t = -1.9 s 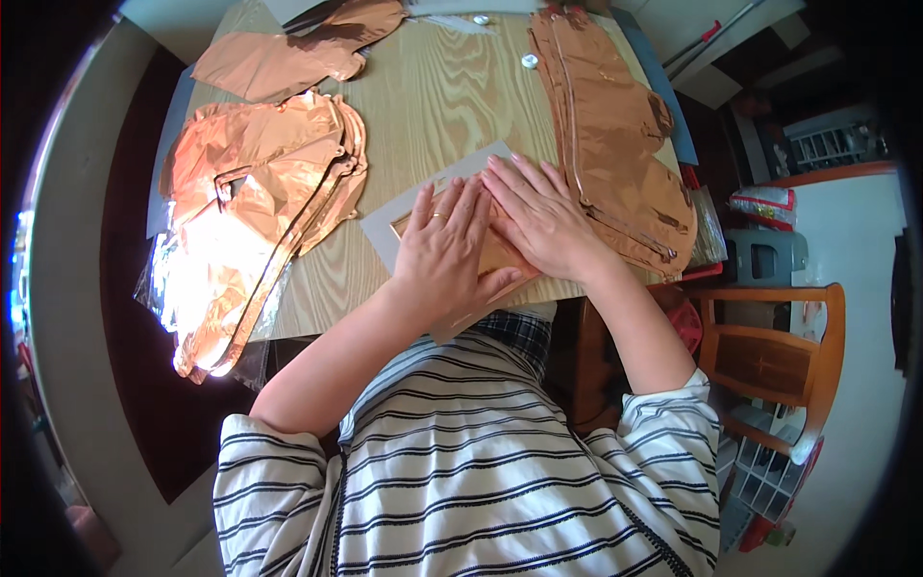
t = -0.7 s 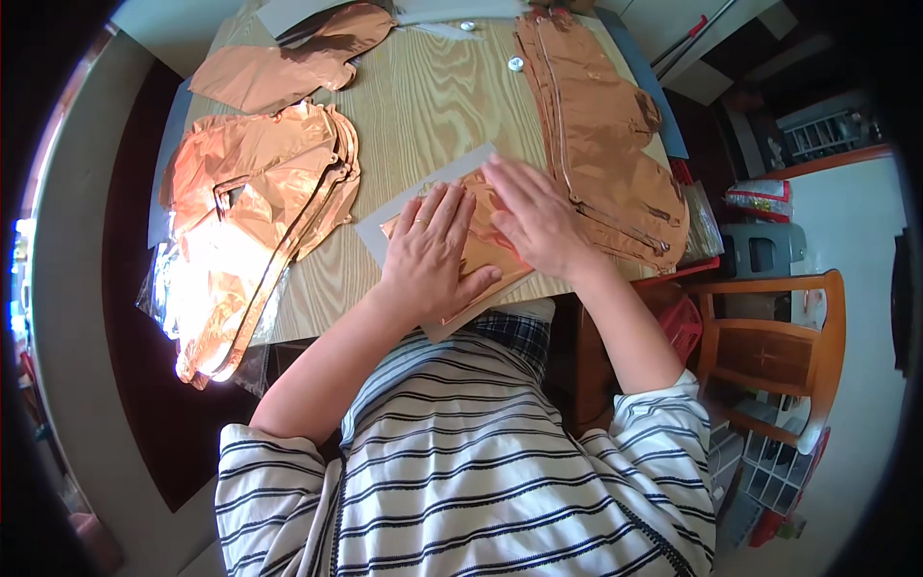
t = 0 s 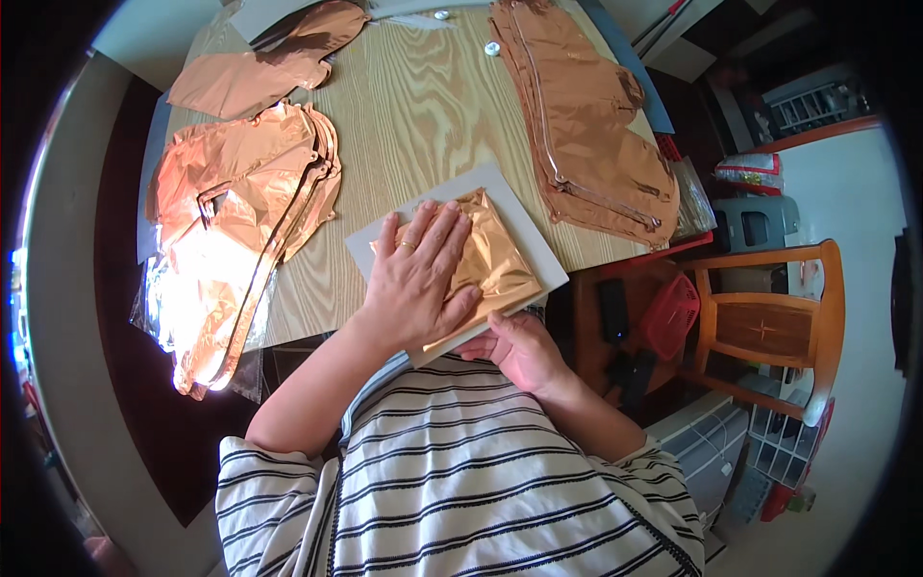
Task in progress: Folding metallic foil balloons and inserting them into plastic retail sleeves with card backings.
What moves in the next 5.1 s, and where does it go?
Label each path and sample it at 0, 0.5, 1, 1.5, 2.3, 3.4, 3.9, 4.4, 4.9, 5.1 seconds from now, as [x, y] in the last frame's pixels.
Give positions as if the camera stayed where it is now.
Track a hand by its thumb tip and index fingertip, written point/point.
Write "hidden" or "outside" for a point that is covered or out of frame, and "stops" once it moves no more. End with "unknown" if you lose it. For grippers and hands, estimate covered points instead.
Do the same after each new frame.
folded copper foil balloon with card backing: [459, 267] [456, 277] [450, 290] [452, 295] [550, 214] [565, 201] [499, 302] [470, 336] [480, 339] [469, 340]
clear plastic sleeve with warning text: hidden hidden hidden hidden outside outside [416, 160] [408, 175] stops
left hand: [473, 285]/[462, 215] [461, 290]/[460, 227] [419, 245]/[416, 234] [425, 244]/[420, 242] [406, 4]/[397, 4] outside [392, 217]/[382, 197] [404, 227]/[395, 212] [404, 224]/[397, 204] [403, 214]/[398, 199]
right hand: [497, 307]/[463, 310] [481, 312]/[465, 300] [486, 332]/[473, 317] [503, 338]/[488, 321] [577, 253]/[576, 242] [592, 247]/[592, 224] [546, 316]/[535, 306] [518, 345]/[510, 343] [527, 348]/[525, 350] [514, 345]/[504, 340]

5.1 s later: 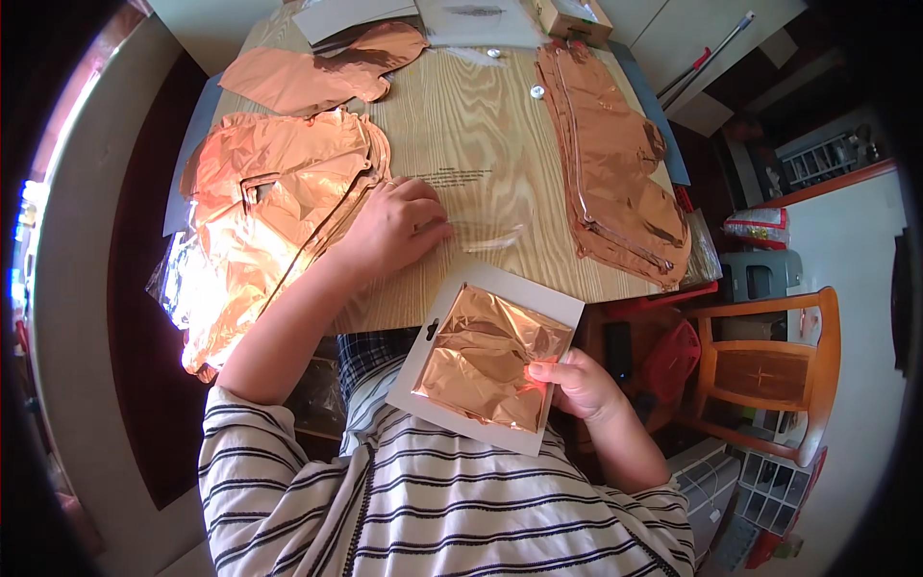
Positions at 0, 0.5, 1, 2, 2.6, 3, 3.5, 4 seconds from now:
folded copper foil balloon with card backing: [490, 358] [506, 357] [516, 316] [510, 301] [510, 302] [505, 291] [499, 290] [495, 291]
clear plastic sleeve with warning text: [453, 195] [453, 196] [456, 207] [460, 195] [464, 194] [463, 175] [466, 171] [466, 185]
left hand: [443, 232]/[439, 218] [441, 229]/[439, 220] [456, 252]/[457, 243] [447, 247]/[444, 241] [453, 242]/[451, 233] [448, 252]/[450, 237] [466, 239]/[475, 221] [503, 240]/[506, 228]
right hand: [532, 366]/[522, 361] [550, 373]/[550, 378] [550, 342]/[542, 335] [530, 336]/[521, 341] [528, 337]/[519, 338] [520, 325]/[510, 324] [515, 319]/[503, 312] [506, 330]/[498, 317]

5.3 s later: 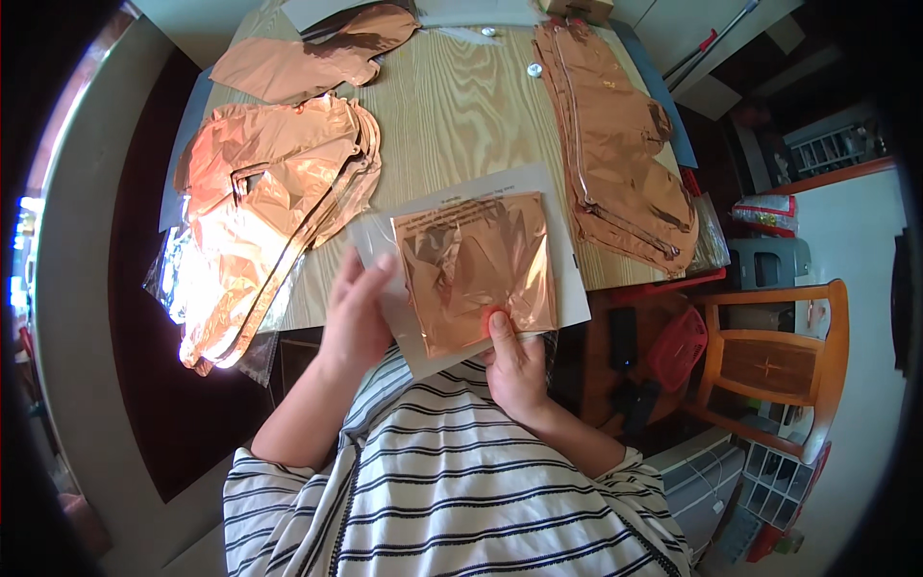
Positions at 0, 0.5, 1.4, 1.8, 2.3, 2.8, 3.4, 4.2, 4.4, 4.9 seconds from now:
folded copper foil balloon with card backing: [477, 271] [457, 336] [449, 309] [456, 278] [457, 252] [446, 221] stops
clear plastic sleeve with warning text: [461, 242] [454, 331] [449, 309] [457, 283] [457, 255] [446, 225] stops
small white ribbon coil: [534, 69] [534, 69] [534, 69] [534, 69] [534, 69] [534, 69] [521, 35] [511, 31] stops
thin translucent straw: hidden hidden hidden hidden hidden hidden hidden [462, 60] [506, 177] [513, 263]
left hand: [389, 260]/[376, 228] [402, 334]/[402, 297] [409, 396]/[362, 305] [416, 354]/[380, 288] [444, 337]/[452, 272] [436, 300]/[460, 251] [444, 310]/[462, 258] [451, 307]/[458, 261] [447, 305]/[451, 279] [444, 294]/[445, 279]
right hand: [495, 316]/[485, 310] [554, 378]/[526, 333] [513, 392]/[539, 309] [518, 351]/[530, 313] [527, 325]/[539, 286] [530, 288]/[533, 263] [520, 38]/[525, 33] [468, 80]/[473, 76] [510, 184]/[518, 174] [522, 296]/[524, 288]

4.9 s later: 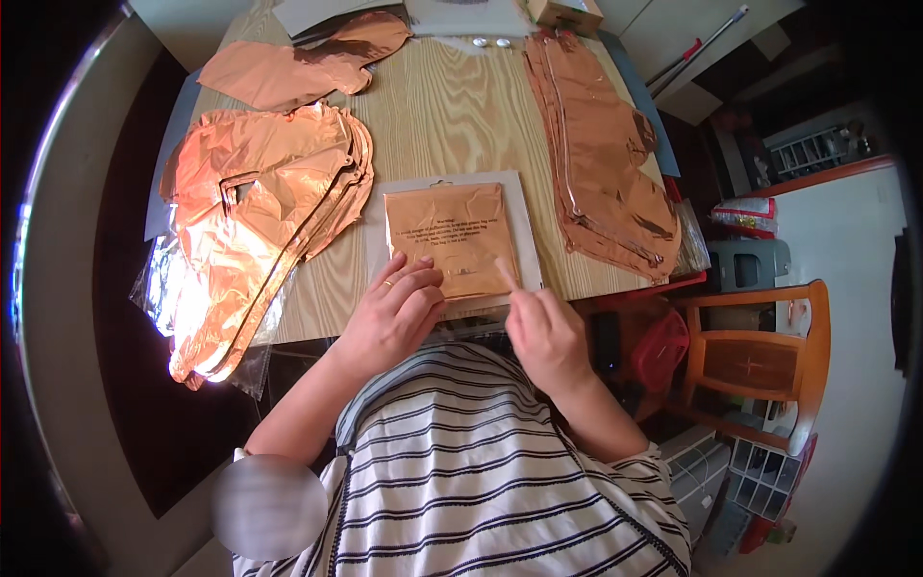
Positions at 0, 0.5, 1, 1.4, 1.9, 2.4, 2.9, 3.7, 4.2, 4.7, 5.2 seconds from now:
left hand: [438, 306]/[440, 292] [443, 312]/[441, 299] [441, 315]/[438, 299] [465, 319]/[493, 298] [456, 310]/[489, 293] [457, 310]/[489, 292] [456, 312]/[488, 293] [486, 336]/[494, 311] [305, 389]/[303, 392] [303, 393]/[294, 393] [323, 387]/[299, 380]
right hand: [514, 308]/[517, 300] [531, 315]/[531, 278] [528, 295]/[534, 283] [530, 311]/[534, 295] [536, 315]/[544, 314] [532, 324]/[539, 320] [536, 315]/[543, 305] [507, 331]/[517, 324] [504, 326]/[515, 320] [510, 330]/[518, 322] [524, 319]/[513, 284]

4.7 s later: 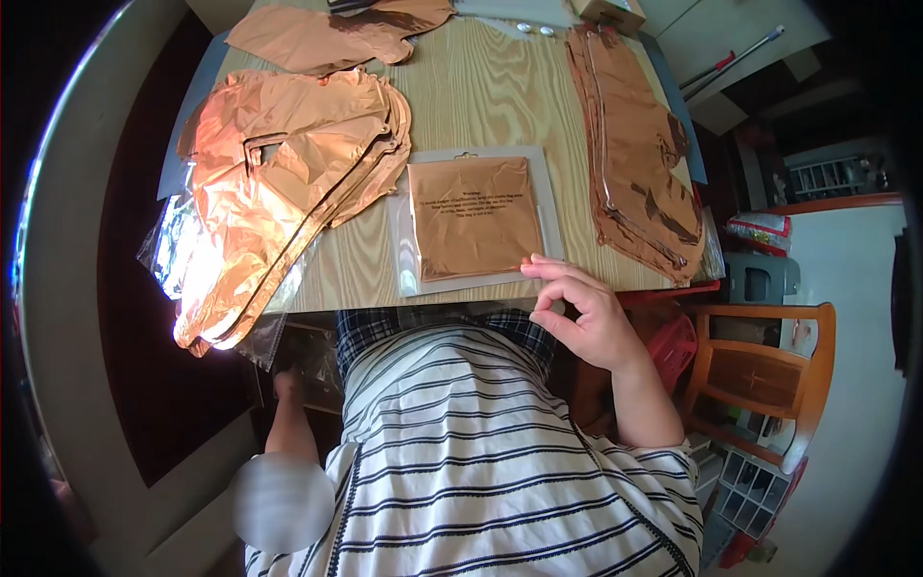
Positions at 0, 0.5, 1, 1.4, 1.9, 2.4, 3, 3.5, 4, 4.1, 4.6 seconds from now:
folded copper foil balloon with card backing: [475, 219] [475, 219] [481, 252] [481, 254] [472, 251] [506, 282] [791, 242] [705, 233] hidden hidden hidden
clear plastic sleeve with warning text: [475, 224] [475, 224] [478, 253] [478, 253] [470, 250] [506, 282] [791, 242] [705, 233] hidden hidden hidden
left hand: [310, 367]/[301, 366] [333, 362]/[309, 354] [422, 338]/[418, 319] [415, 323]/[405, 329] [457, 352]/[480, 297] [439, 341]/[470, 308] [446, 297]/[466, 272] [423, 308]/[442, 288] [425, 299]/[439, 274] [414, 287]/[429, 260] [266, 300]/[250, 273]
right hand: [534, 315]/[543, 307] [546, 305]/[539, 269] [546, 313]/[549, 295] [541, 299]/[559, 297] [538, 302]/[569, 278] [570, 368]/[555, 350] [783, 296]/[780, 293] [687, 249]/[688, 245] [673, 237]/[676, 236] [673, 241]/[676, 241] [738, 240]/[737, 233]

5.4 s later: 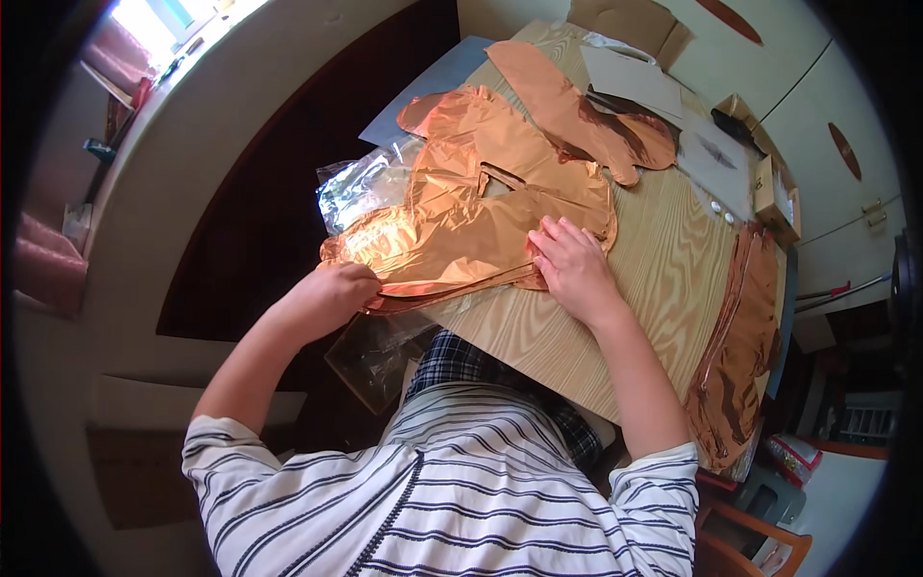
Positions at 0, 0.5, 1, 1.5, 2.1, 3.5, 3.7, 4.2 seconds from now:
copper foil letter A balloon: [483, 213] [488, 204] [515, 138] [575, 236] [635, 297] [726, 313] stops
long flat copper foil letter balloon: [738, 346] [738, 346] [738, 346] [738, 346] [738, 346] [728, 339] [724, 333] [737, 336]
left hand: [364, 299]/[377, 290] [393, 264]/[376, 247] [454, 271]/[464, 195] [460, 150]/[458, 135] [558, 189]/[570, 163] [780, 550]/[821, 536] [762, 550]/[806, 532] [739, 320]/[753, 287]
right hand: [538, 260]/[535, 233] [421, 266]/[419, 255] [524, 47]/[530, 50] [627, 375]/[621, 370] [662, 358]/[667, 329] [744, 275]/[750, 289] [750, 279]/[752, 290] [773, 294]/[771, 299]

